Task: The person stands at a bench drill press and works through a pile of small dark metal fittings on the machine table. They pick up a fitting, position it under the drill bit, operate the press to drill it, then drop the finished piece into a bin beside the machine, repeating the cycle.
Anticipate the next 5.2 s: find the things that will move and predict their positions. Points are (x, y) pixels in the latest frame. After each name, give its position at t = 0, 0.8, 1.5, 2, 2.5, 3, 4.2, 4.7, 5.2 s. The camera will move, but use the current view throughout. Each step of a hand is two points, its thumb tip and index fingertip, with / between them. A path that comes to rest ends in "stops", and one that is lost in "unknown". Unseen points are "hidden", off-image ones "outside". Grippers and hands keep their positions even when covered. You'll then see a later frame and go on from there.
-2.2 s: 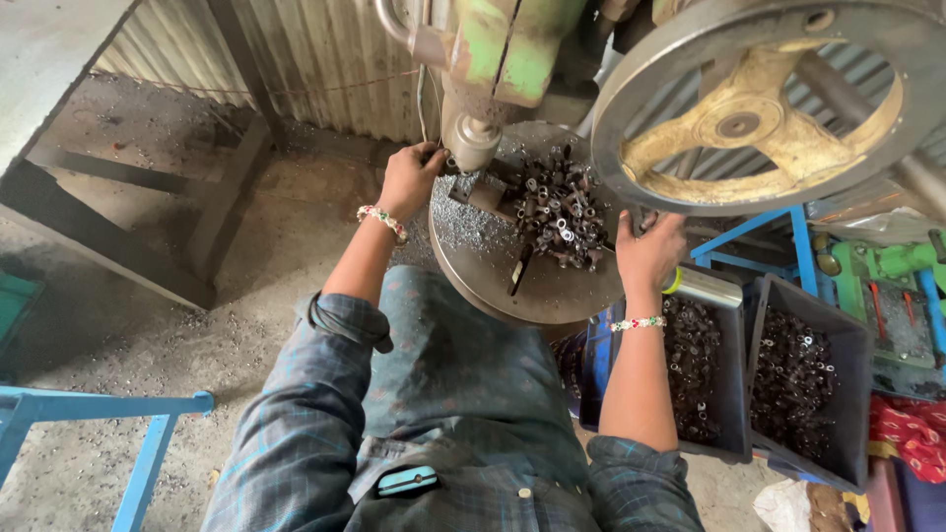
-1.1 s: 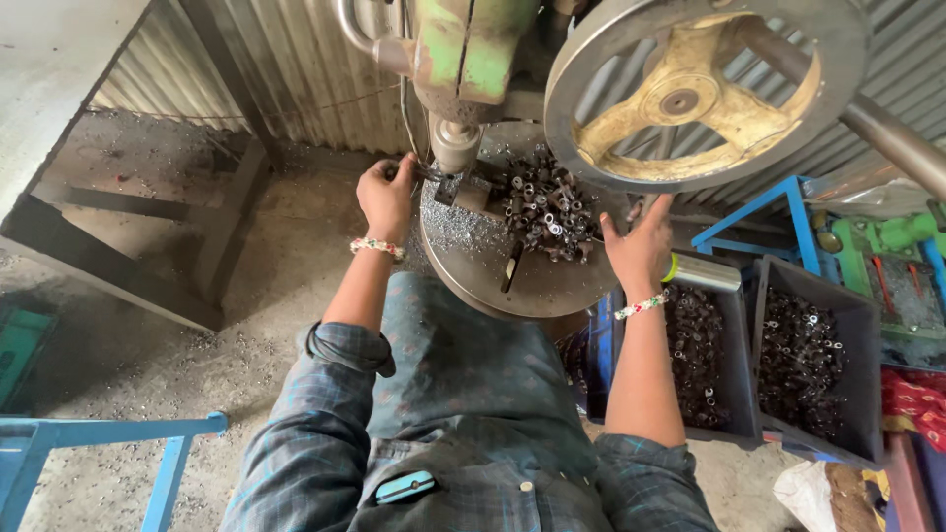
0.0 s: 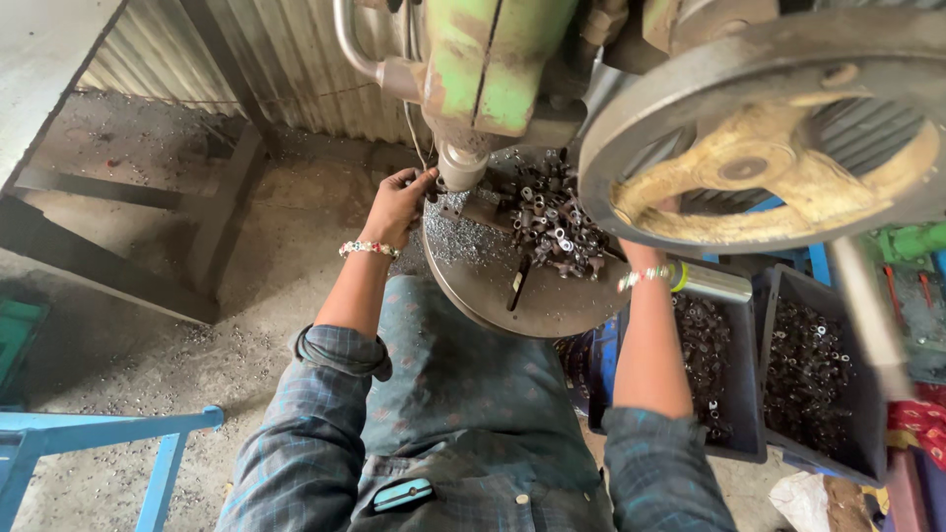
steel drill press feed lever: (681, 170) (679, 168) (665, 183) (683, 158) (688, 160) (678, 176) (686, 162) hidden hidden
handful of dark metal fittings: (427, 186) (351, 215) (511, 203) (420, 247) (408, 191) (426, 185) (411, 185) (428, 201) (419, 188)
left hand: (435, 170)/(433, 186) (331, 195)/(326, 200) (512, 219)/(519, 198) (440, 227)/(440, 232) (422, 174)/(419, 172) (430, 167)/(436, 176) (416, 159)/(418, 177) (431, 171)/(428, 182) (419, 157)/(417, 168)
right hand: (617, 186)/(664, 165) (621, 228)/(688, 208) (617, 220)/(668, 204) (624, 221)/(676, 205) (627, 223)/(684, 198) (619, 203)/(660, 182) (621, 227)/(681, 200) (616, 182)/(654, 162) (622, 171)/(673, 147)

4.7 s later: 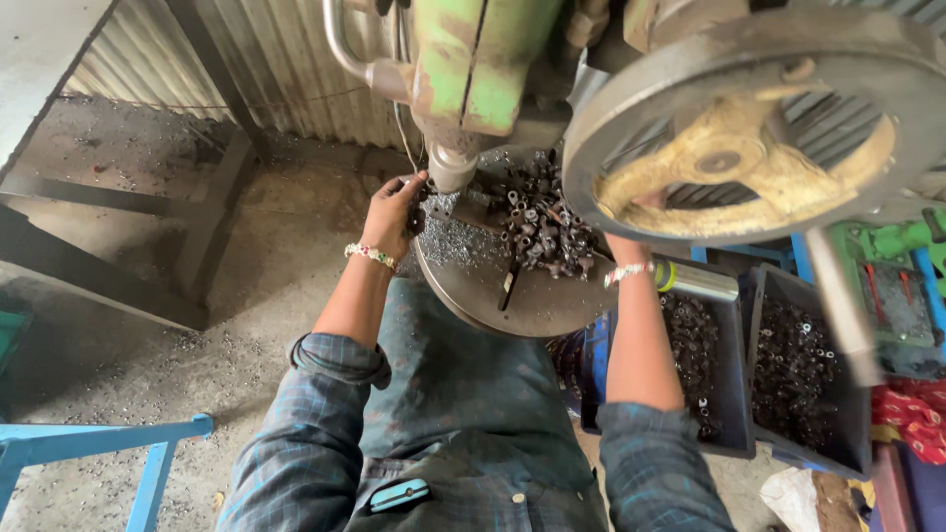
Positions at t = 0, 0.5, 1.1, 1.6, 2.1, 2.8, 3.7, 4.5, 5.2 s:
steel drill press feed lever: hidden hidden (666, 149) (662, 145) (672, 157) (666, 178) hidden (668, 175) (661, 208)
handful of dark metal fittings: (418, 204) (410, 191) (498, 242) (487, 235) (407, 193) (411, 182) (404, 184) (394, 188) (404, 182)
left hand: (421, 174)/(419, 185) (409, 160)/(407, 171) (514, 242)/(502, 233) (501, 240)/(483, 225) (420, 201)/(409, 181) (423, 196)/(417, 172) (418, 179)/(419, 174) (403, 169)/(403, 181) (422, 172)/(420, 181)
right hand: (604, 184)/(641, 164) (609, 173)/(658, 149) (609, 228)/(651, 217) (607, 229)/(656, 210) (612, 227)/(658, 213) (613, 228)/(646, 222) (607, 149)/(643, 128) (608, 236)/(657, 219) (609, 226)/(635, 212)

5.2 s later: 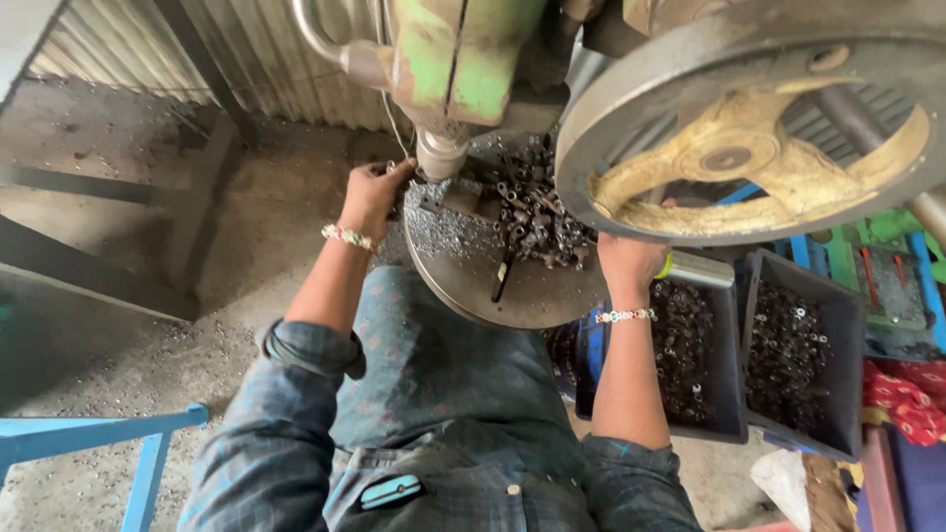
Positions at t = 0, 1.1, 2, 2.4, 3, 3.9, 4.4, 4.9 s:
steel drill press feed lever: (658, 195) (673, 205) (627, 151) (625, 162) (652, 189) (668, 177) (676, 163) (680, 161)
handful of dark metal fittings: (393, 170) (379, 168) (464, 367) hidden hidden hidden hidden hidden
handful of dark metal fittings: hidden hidden hidden hidden hidden (513, 187) (466, 243) (399, 175)
left hand: (412, 159)/(410, 168) (390, 137)/(386, 148) (469, 342)/(475, 343) (731, 326)/(730, 325) (544, 215)/(536, 181) (530, 202)/(533, 191) (455, 239)/(466, 217) (401, 172)/(401, 159)
right hand: (605, 214)/(631, 199) (621, 258)/(659, 264) (580, 240)/(615, 229) (584, 242)/(619, 228) (604, 235)/(639, 239) (615, 232)/(648, 235) stops

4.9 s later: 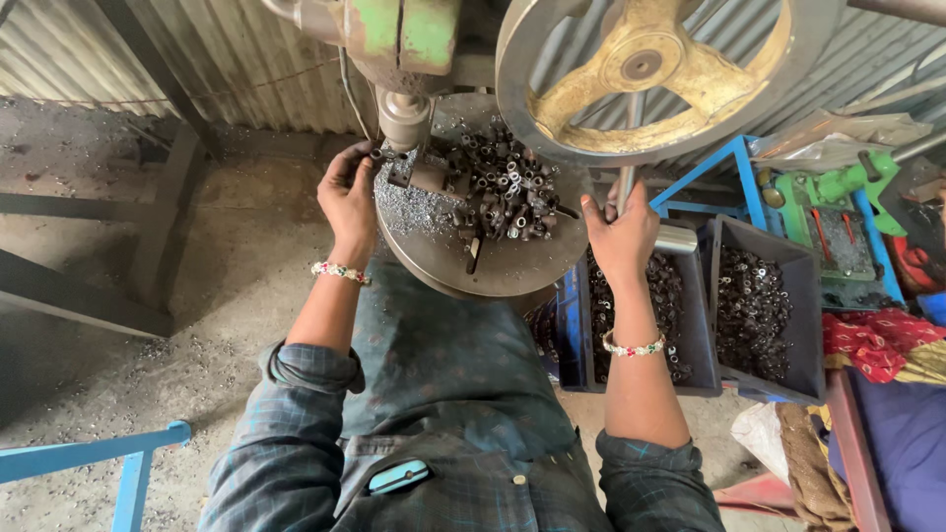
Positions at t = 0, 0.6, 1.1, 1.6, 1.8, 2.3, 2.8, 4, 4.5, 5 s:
steel drill press feed lever: (633, 126) (619, 129) (609, 131) (618, 118) (619, 124) (616, 128) (614, 133) (625, 117) (626, 122) (628, 127)
handful of dark metal fittings: (367, 161) (374, 155) (357, 154) (355, 162) (360, 158) (376, 169) (317, 142) (360, 196) (364, 162) (376, 154)
left hand: (368, 158)/(367, 145) (376, 149)/(382, 142) (348, 138)/(350, 131) (356, 134)/(353, 153) (365, 134)/(363, 150) (376, 146)/(375, 159) (287, 121)/(303, 133) (381, 191)/(365, 185) (379, 163)/(370, 149) (390, 158)/(388, 138)
right hand: (582, 198)/(612, 198) (558, 115)/(603, 83) (558, 156)/(607, 125) (564, 195)/(613, 172) (567, 196)/(616, 171) (561, 118)/(600, 95) (562, 167)/(603, 141) (575, 195)/(612, 182) (575, 194)/(616, 169) (578, 192)/(611, 179)

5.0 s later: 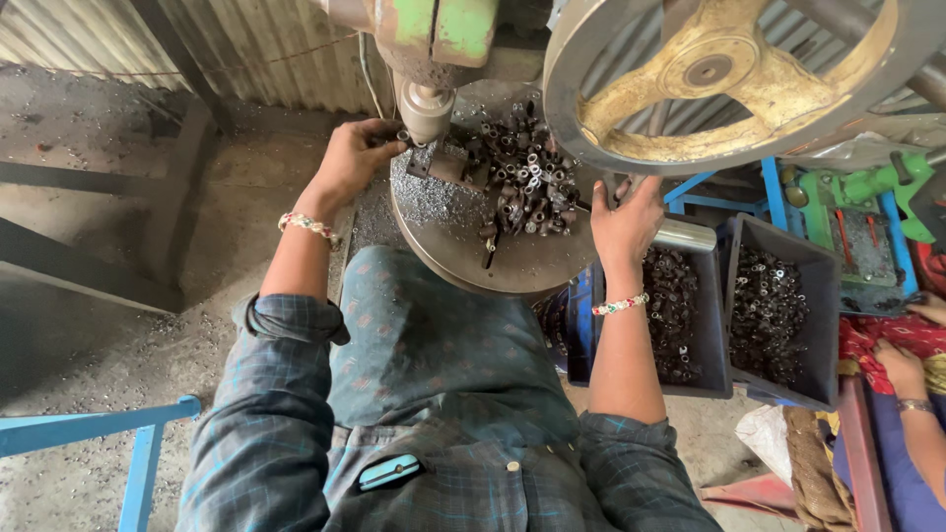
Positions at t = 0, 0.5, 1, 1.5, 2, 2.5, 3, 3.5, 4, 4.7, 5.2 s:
steel drill press feed lever: (656, 121) (647, 130) (638, 137) (648, 118) (643, 144) (646, 137) (650, 130) (643, 123) (650, 111) (650, 126) (650, 125)
handful of dark metal fittings: (393, 140) (385, 143) (360, 134) (372, 141) (380, 145) (387, 141) (300, 167) (475, 230) (352, 175) (386, 145) (384, 143)
left hand: (407, 146)/(405, 124) (393, 135)/(396, 143) (357, 119)/(359, 133) (373, 116)/(373, 142) (395, 127)/(389, 143) (400, 123)/(397, 136) (273, 137)/(286, 141) (490, 246)/(471, 223) (372, 167)/(366, 154) (396, 143)/(401, 130) (394, 139)/(396, 137)
right hand: (598, 186)/(635, 175) (592, 120)/(638, 91) (584, 162)/(634, 133) (587, 189)/(646, 159) (580, 185)/(607, 169) (607, 64)/(661, 39) (593, 198)/(649, 172) (591, 187)/(637, 170) (593, 183)/(640, 167) (597, 184)/(631, 173) (598, 76)/(652, 51)

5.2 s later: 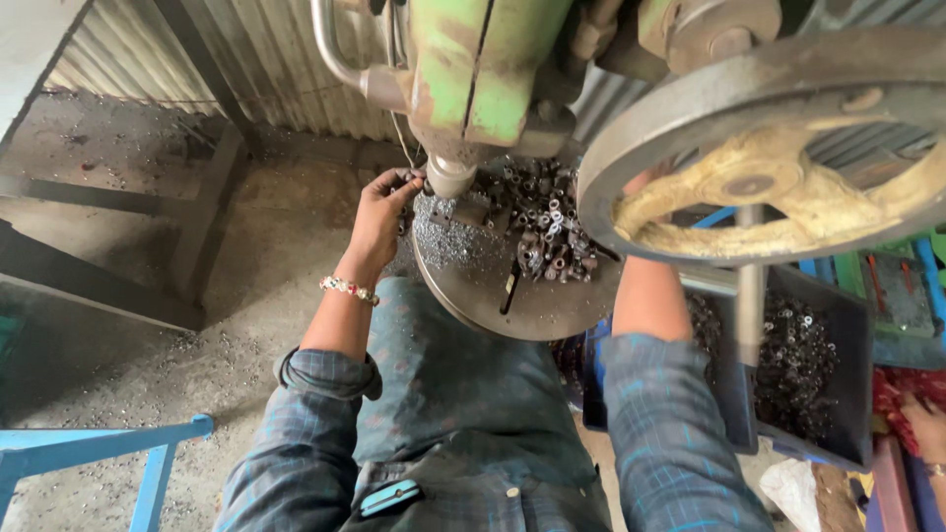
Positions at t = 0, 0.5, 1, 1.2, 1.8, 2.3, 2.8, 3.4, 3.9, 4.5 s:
handful of dark metal fittings: (408, 183) (375, 175) (403, 183) (396, 179) (414, 195) (418, 190) (410, 189) (357, 261) (497, 174) (499, 207)
left hand: (418, 180)/(421, 178) (373, 158)/(375, 168) (400, 162)/(400, 177) (405, 162)/(397, 177) (421, 174)/(422, 187) (425, 163)/(428, 173) (398, 154)/(399, 157) (349, 229)/(343, 227) (513, 176)/(498, 151) (516, 222)/(521, 201)
right hand: (623, 124)/(678, 102) (611, 236)/(659, 224) (610, 235)/(671, 218) (609, 233)/(657, 219) (607, 197)/(646, 179) (620, 151)/(660, 140) (625, 240)/(653, 247) (618, 231)/(646, 246) (616, 223)/(636, 237) (620, 219)/(640, 229)

